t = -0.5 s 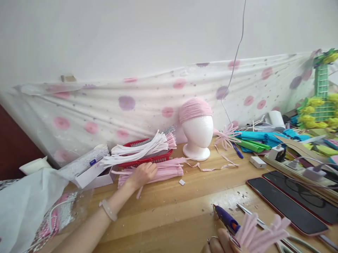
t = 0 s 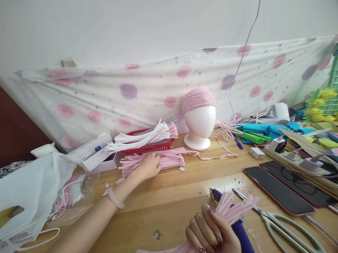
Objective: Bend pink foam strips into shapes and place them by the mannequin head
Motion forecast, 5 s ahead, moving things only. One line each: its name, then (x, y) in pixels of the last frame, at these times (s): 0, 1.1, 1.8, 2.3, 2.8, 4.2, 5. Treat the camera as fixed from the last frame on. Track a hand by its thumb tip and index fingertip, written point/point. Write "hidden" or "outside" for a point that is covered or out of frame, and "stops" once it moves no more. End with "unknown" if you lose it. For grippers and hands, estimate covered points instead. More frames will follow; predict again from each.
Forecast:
loose bunch of pink strips: (211, 228) (162, 178) (170, 189) (155, 197) (155, 193) (156, 184) (155, 184)
left hand: (161, 165)/(160, 159) (175, 212)/(175, 208) (148, 195)/(150, 200) (131, 187)/(123, 179) (129, 171)/(126, 168) (123, 186)/(124, 185) (136, 184)/(136, 180)
right hand: (212, 209)/(218, 238) (133, 177)/(144, 182) (143, 173)/(147, 181) (143, 169)/(141, 169) (146, 166)/(144, 167) (149, 165)/(147, 158) (148, 165)/(147, 156)

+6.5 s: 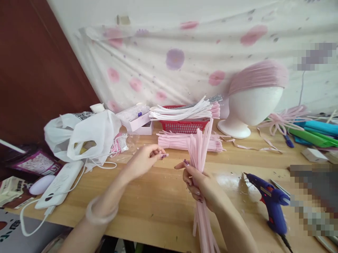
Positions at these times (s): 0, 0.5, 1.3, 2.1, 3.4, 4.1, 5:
loose bunch of pink strips: (199, 184) (224, 211) (233, 221) (234, 219) (223, 221) (220, 220) (224, 228)
small pink scrap: (163, 155) (198, 188) (205, 193) (207, 199) (200, 211) (201, 216) (204, 221)
left hand: (161, 152)/(163, 155) (176, 174)/(185, 171) (205, 186)/(202, 204) (207, 190)/(203, 200) (200, 198)/(197, 217) (201, 201)/(199, 220) (205, 207)/(204, 223)
right hand: (180, 162)/(178, 168) (203, 189)/(202, 193) (210, 196)/(205, 201) (211, 199)/(206, 204) (202, 209)/(203, 223) (204, 210)/(206, 224) (205, 222)/(213, 243)

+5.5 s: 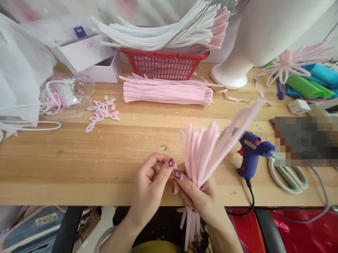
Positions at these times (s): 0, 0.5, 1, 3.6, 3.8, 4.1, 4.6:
loose bunch of pink strips: (194, 184) (194, 184) (193, 182) (178, 163) (178, 163) (177, 154) (149, 120)
left hand: (171, 161)/(170, 171) (174, 163)/(174, 176) (176, 165)/(171, 174) unknown
right hand: (176, 172)/(176, 194) (175, 178)/(174, 192) (169, 176)/(171, 193) (176, 166)/(173, 167) (185, 161)/(178, 156) (217, 145)/(190, 138) (243, 131)/(204, 123)

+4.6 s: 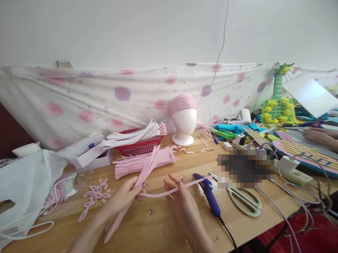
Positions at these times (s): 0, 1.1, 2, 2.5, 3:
loose bunch of pink strips: (136, 188) (138, 181) stops
single pink strip: (174, 190) hidden hidden (174, 207) (180, 207)
left hand: (143, 184)/(146, 185) (126, 177)/(142, 175) (155, 159)/(157, 152) (145, 194)/(140, 208) (80, 223)/(78, 240)

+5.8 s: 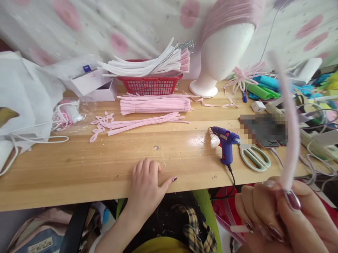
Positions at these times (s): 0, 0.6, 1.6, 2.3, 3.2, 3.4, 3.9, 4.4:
single pink strip: (288, 183) (252, 170) (210, 167) (207, 178) (180, 149) (179, 153) (181, 139) (189, 136)
left hand: (169, 174)/(161, 176) (163, 164)/(157, 166) (141, 223)/(144, 203) unknown
right hand: (283, 185)/(268, 185) (248, 175)/(244, 173) (212, 172)/(203, 170) (212, 185)/(202, 183) (183, 148)/(183, 161) (181, 150)/(185, 167) (185, 146)/(182, 155) (188, 138)/(184, 145)

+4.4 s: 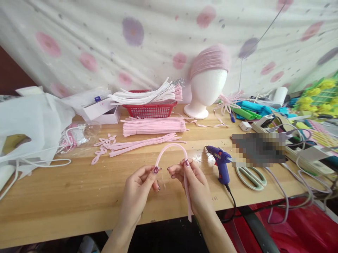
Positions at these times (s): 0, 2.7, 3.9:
single pink strip: (185, 156) (210, 165) (188, 155)
pink measuring tape: (209, 126) (200, 112) (126, 169)
left hand: (158, 168)/(159, 171) (191, 107)/(188, 107) (126, 156)/(127, 146)
right hand: (184, 159)/(181, 165) (204, 161)/(182, 159) (186, 130)/(180, 151)

